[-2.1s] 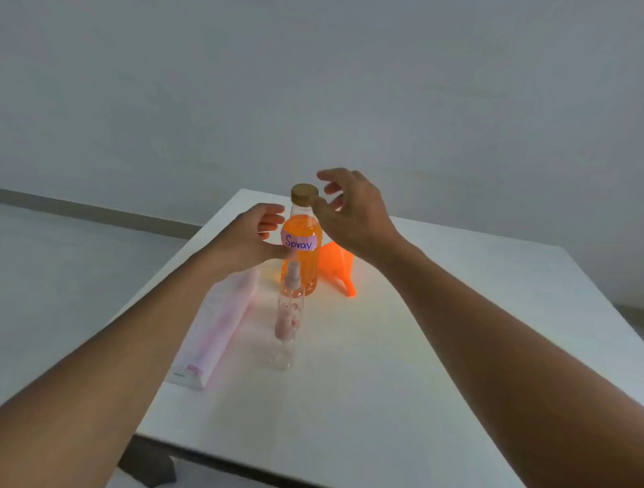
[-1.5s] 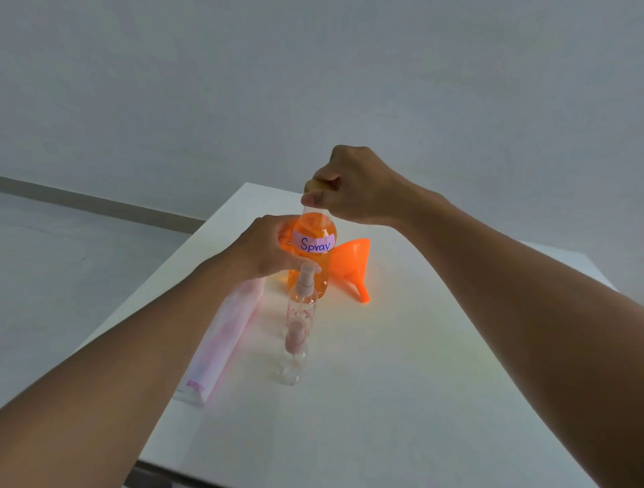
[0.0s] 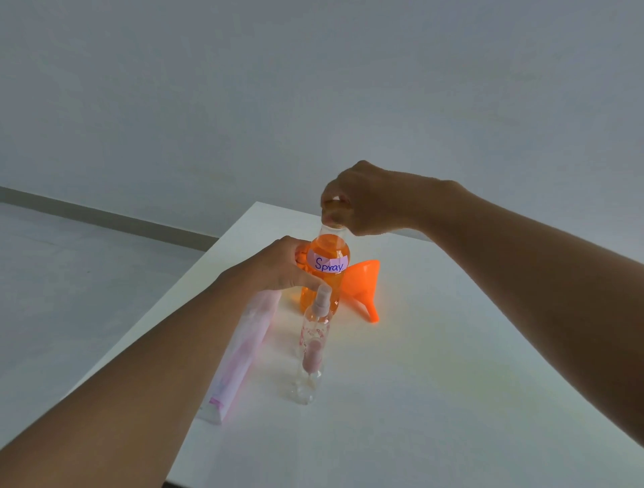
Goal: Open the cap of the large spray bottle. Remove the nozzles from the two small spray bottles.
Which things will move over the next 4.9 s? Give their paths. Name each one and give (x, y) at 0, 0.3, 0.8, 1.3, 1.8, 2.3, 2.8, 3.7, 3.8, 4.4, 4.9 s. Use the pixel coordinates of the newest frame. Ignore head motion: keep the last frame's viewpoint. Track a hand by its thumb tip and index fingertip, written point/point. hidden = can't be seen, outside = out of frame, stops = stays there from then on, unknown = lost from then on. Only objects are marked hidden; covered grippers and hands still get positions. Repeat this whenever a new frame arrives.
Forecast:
gold bottle cap: (335, 210) (347, 176) (357, 331) stops
small clear bottle with red pattern: (315, 333) (315, 333) (315, 333) (315, 333) (325, 307) (473, 373) (485, 407) (475, 408) (471, 405) (489, 418) (601, 426)
pale pink spray nozzle with long tube: (322, 299) (322, 299) (322, 299) (322, 299) (339, 275) (534, 361) (526, 371) (521, 385) (523, 387) (637, 414) outside
left hand: (337, 286)/(329, 258) (337, 289)/(331, 261) (335, 293)/(334, 268) (280, 311)/(300, 281) (343, 320)/(327, 288) (499, 403)/(485, 347) (508, 403)/(504, 390) (500, 413)/(492, 394) (496, 414)/(488, 391) (512, 418)/(501, 402) (622, 439)/(589, 398)
right hand: (337, 214)/(329, 209) (349, 189)/(329, 167) (353, 338)/(351, 333) (377, 356)/(375, 330) (408, 380)/(394, 367) (526, 366)/(513, 372) (539, 384)/(529, 345) (513, 405)/(508, 352) (513, 397)/(504, 357) (617, 424)/(617, 401) outside

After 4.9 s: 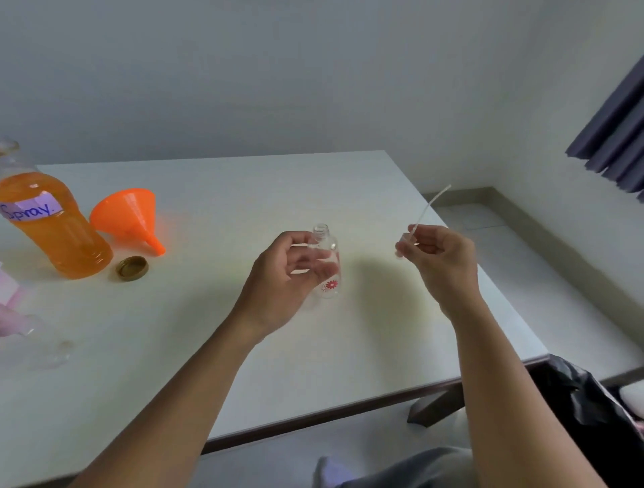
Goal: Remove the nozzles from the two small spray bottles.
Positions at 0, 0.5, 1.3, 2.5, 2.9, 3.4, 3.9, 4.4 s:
small clear bottle with red pattern: (325, 263) (378, 255) (383, 254) stops
small plain clear bottle: (42, 344) (42, 344) (42, 344) (200, 305) (210, 317) (208, 308) (211, 316) (213, 319)
pink spray nozzle with short tube: (8, 320) (8, 320) (8, 320) (220, 275) (234, 290) (234, 281) (247, 293) (248, 305)
left hand: (335, 266)/(320, 244) (390, 268)/(372, 240) (229, 332)/(217, 303) (212, 315)/(211, 286) (216, 322)/(228, 299) (215, 316)/(225, 289) (220, 328)/(232, 300) (221, 333)/(232, 303)
right hand: (402, 242)/(407, 230) (409, 251)/(408, 245) (314, 334)/(303, 314) (215, 279)/(226, 279) (233, 297)/(229, 294) (239, 292)/(249, 255) (241, 304)/(237, 289) (238, 304)/(239, 296)

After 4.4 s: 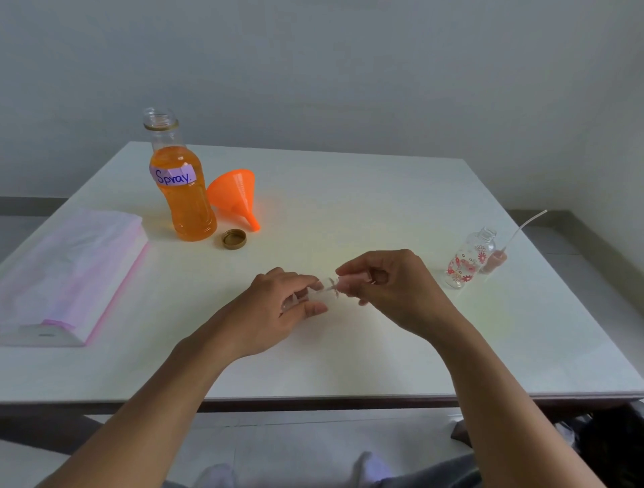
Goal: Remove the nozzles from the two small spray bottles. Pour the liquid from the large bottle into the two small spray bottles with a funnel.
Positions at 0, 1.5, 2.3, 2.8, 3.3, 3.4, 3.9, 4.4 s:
large glass bottle labeled Spray: (180, 181) (180, 181) (180, 181) (180, 181) (179, 178) (179, 179) (178, 188) (232, 206)
orange plastic funnel: (233, 194) (233, 194) (233, 194) (233, 194) (233, 194) (234, 191) (248, 155) (397, 162)
small plain clear bottle: (310, 293) (362, 258) (369, 262) stops
pink spray nozzle with short tube: (351, 284) (395, 251) (389, 251) stops
left hand: (321, 305)/(325, 282) (373, 272)/(361, 256) (303, 275)/(300, 242) (196, 233)/(169, 214) (204, 198)/(165, 181) (205, 198)/(165, 179) (202, 205)/(167, 180) (251, 231)/(226, 202)
right hand: (337, 282)/(338, 276) (392, 249)/(391, 251) (391, 309)/(384, 292) (281, 289)/(271, 264) (222, 197)/(267, 177) (216, 199)/(263, 177) (234, 167)/(281, 131) (374, 184)/(425, 138)

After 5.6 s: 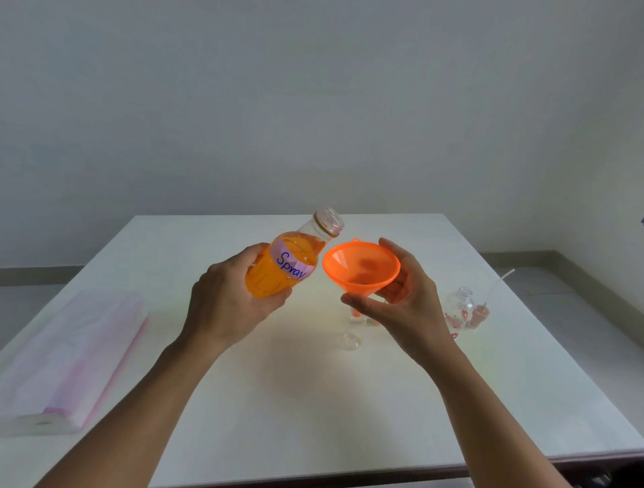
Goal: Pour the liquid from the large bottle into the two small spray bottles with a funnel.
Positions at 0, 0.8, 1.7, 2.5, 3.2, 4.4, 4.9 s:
large glass bottle labeled Spray: (287, 263) (289, 251) (288, 247) (289, 244) (289, 244) (287, 242) (292, 252)
left hand: (295, 290)/(271, 248) (275, 275)/(273, 227) (269, 269)/(270, 219) (269, 267)/(270, 217) (266, 266)/(269, 216) (266, 263)/(268, 212) (288, 276)/(274, 227)

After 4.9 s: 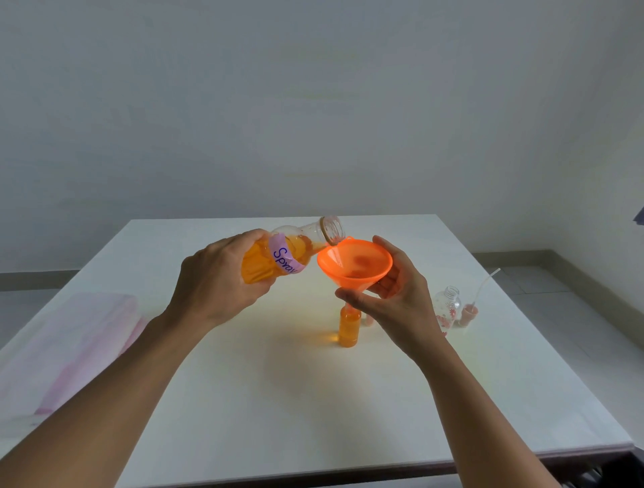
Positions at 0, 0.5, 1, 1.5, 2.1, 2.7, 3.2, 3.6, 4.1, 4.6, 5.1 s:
large glass bottle labeled Spray: (281, 254) (278, 264) (282, 257) (341, 244) (372, 242) (384, 230) (385, 230) (385, 231) (383, 230) stops
orange plastic funnel: (354, 267) (362, 261) (374, 253) (496, 238) (476, 252) (459, 259) stops
left hand: (278, 278)/(263, 229) (280, 289)/(258, 246) (289, 283)/(264, 241) (346, 271)/(322, 224) (375, 268)/(352, 219) (369, 249)/(371, 202) (361, 250)/(370, 206) (359, 248)/(369, 203) (354, 248)/(366, 201) stops
right hand: (337, 299)/(372, 240) (346, 288)/(379, 231) (358, 276)/(396, 222) (481, 258)/(521, 216) (457, 275)/(499, 230) (439, 288)/(481, 238) stops

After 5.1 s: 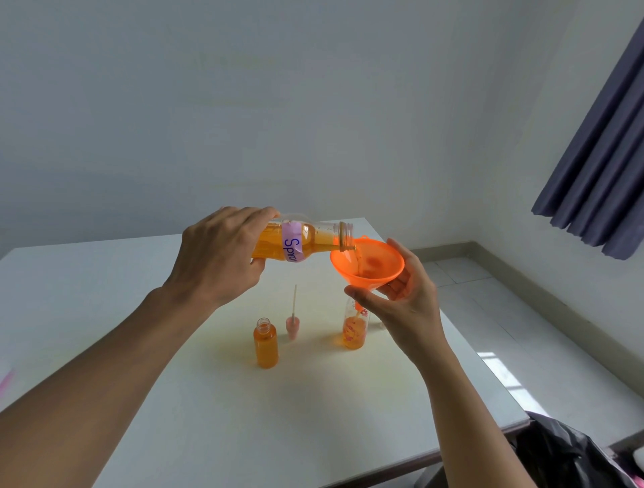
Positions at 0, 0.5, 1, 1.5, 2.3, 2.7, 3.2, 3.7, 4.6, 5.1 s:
large glass bottle labeled Spray: (287, 239) (284, 237) (285, 237) (287, 238) (287, 237) (287, 235) (286, 235) (287, 239) (265, 245) (99, 252)
orange plastic funnel: (366, 266) (366, 264) (366, 265) (366, 265) (367, 264) (367, 264) (367, 264) (369, 261) (369, 256) (216, 229)
left hand: (259, 263)/(264, 212) (258, 261)/(262, 209) (258, 261)/(263, 209) (259, 261)/(265, 209) (258, 259)/(266, 208) (258, 257)/(265, 207) (258, 256)/(265, 206) (266, 260)/(267, 210) (261, 269)/(243, 224) (117, 278)/(73, 245)
right hand: (347, 297)/(385, 242) (347, 296)/(385, 240) (347, 296)/(385, 241) (348, 297)/(385, 242) (347, 296)/(385, 241) (348, 295)/(386, 240) (347, 295)/(385, 239) (349, 293)/(388, 238) (348, 289)/(391, 232) (184, 268)/(237, 199)

